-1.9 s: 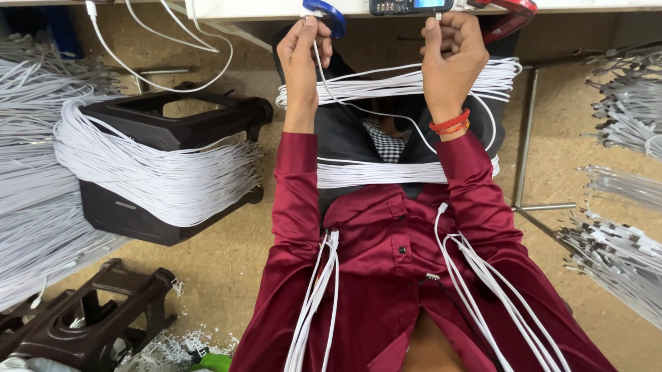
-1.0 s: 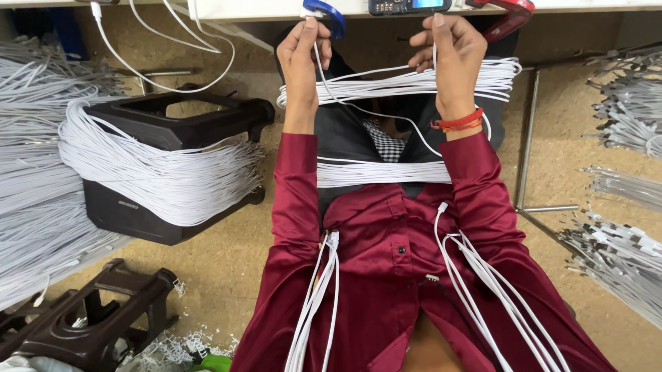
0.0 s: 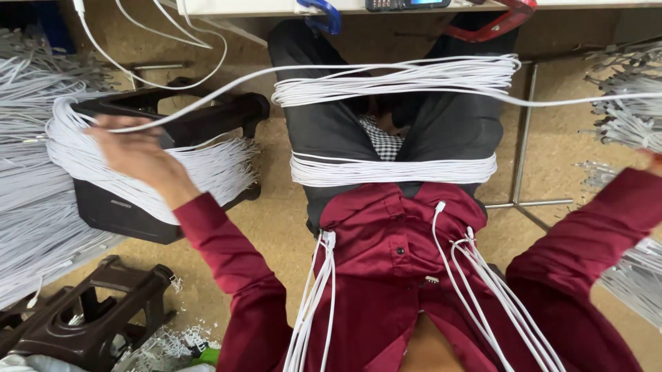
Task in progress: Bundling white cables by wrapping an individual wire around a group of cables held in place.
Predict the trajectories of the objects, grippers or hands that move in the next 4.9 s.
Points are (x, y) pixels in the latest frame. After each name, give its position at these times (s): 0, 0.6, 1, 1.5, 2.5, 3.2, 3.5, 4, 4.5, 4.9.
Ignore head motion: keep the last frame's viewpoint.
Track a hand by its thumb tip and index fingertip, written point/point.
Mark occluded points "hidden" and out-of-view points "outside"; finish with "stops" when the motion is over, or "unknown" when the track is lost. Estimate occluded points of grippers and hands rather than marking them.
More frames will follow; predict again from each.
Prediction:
white USB cable: hidden hidden (384, 150) (398, 135) (392, 159) stops
left hand: (84, 136)/(109, 118) (270, 118)/(251, 114) (339, 142)/(356, 149) (226, 165)/(237, 166) (152, 150)/(158, 131) (301, 43)/(315, 36) (304, 31)/(318, 44) (310, 18)/(314, 45) (303, 9)/(308, 35) (305, 10)/(312, 34)

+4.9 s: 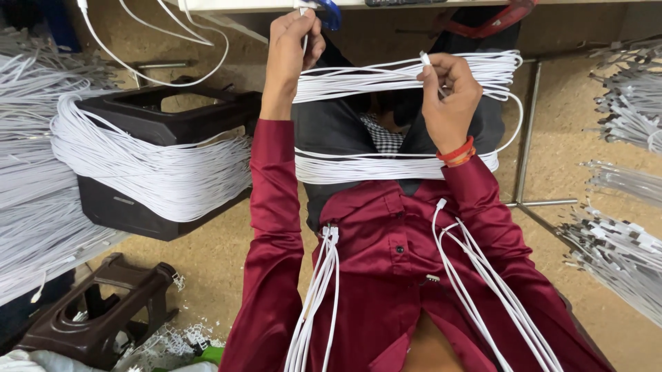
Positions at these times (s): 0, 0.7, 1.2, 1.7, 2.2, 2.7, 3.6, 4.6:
right hand: (428, 66)/(430, 63) (442, 24)/(431, 26) (444, 25)/(430, 24) (447, 27)/(433, 27) (446, 23)/(434, 21) (446, 23)/(433, 21) (447, 21)/(431, 22) (441, 24)/(424, 31)

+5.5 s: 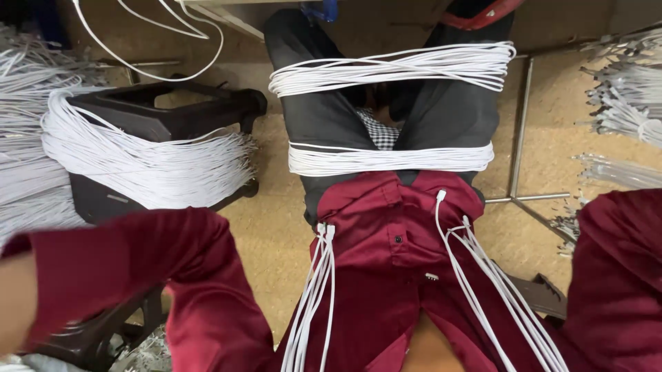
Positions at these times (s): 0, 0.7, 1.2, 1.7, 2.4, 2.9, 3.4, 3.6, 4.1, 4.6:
white USB cable: hidden hidden (392, 157) (396, 146) (391, 139) (395, 107) (394, 98) (389, 103) stops

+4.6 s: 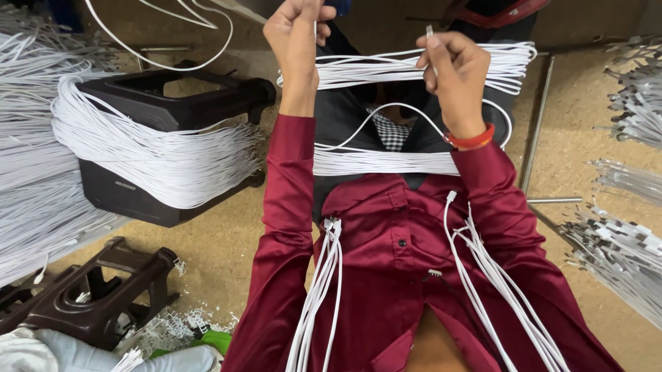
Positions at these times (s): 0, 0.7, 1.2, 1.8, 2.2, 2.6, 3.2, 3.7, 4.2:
right hand: (433, 39)/(421, 47) (448, 11)/(444, 14) (444, 12)/(456, 5) (458, 5)/(448, 15) (461, 4)/(447, 15) outside/(446, 8) (469, 0)/(442, 11) (464, 1)/(439, 11) outside/(437, 10)

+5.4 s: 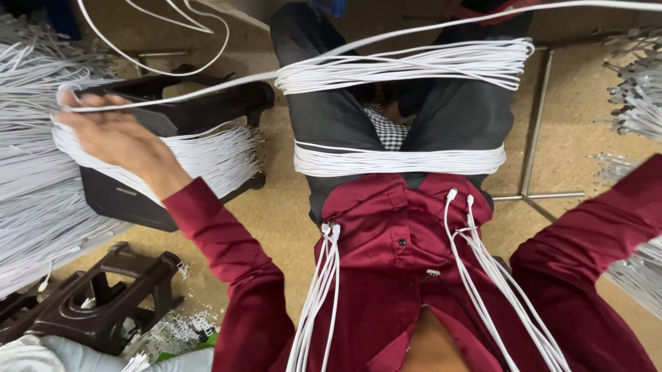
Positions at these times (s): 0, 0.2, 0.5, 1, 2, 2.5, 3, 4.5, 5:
white USB cable: (383, 36) (398, 52) hidden hidden hidden hidden hidden hidden hidden
white USB cable: hidden hidden hidden (406, 155) (397, 151) (399, 147) (389, 156) (398, 153) (397, 153)
left hand: (61, 118)/(69, 88) (158, 129)/(167, 116) (232, 109)/(247, 115) (285, 90)/(266, 75) (259, 157)/(271, 150) (207, 159)/(221, 149) (134, 173)/(148, 145) (304, 15)/(328, 18) (300, 6)/(324, 15)

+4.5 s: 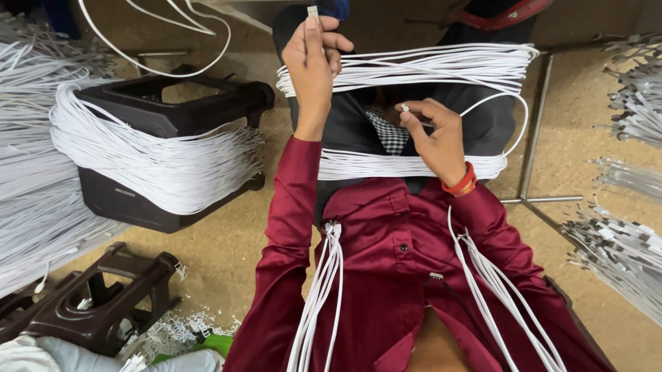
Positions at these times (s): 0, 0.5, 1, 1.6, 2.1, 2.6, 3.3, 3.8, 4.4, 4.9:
white USB cable: (398, 158) (398, 158) (399, 158) (403, 158) (401, 158) (400, 158) (400, 157) (404, 155) (406, 76) hidden
left hand: (311, 20)/(334, 23) (307, 11)/(330, 21) outside/(329, 8) outside/(329, 11) outside/(330, 13) outside/(330, 14) outside/(330, 14) (307, 4)/(329, 20) (102, 118)/(118, 95) (264, 118)/(270, 116)
right hand: (405, 113)/(400, 106) (405, 114)/(402, 107) (412, 100)/(407, 97) (444, 17)/(436, 18) (445, 7)/(437, 7) (445, 3)/(438, 4) (442, 7)/(435, 7) (474, 31)/(467, 31) outside (543, 110)/(545, 109)

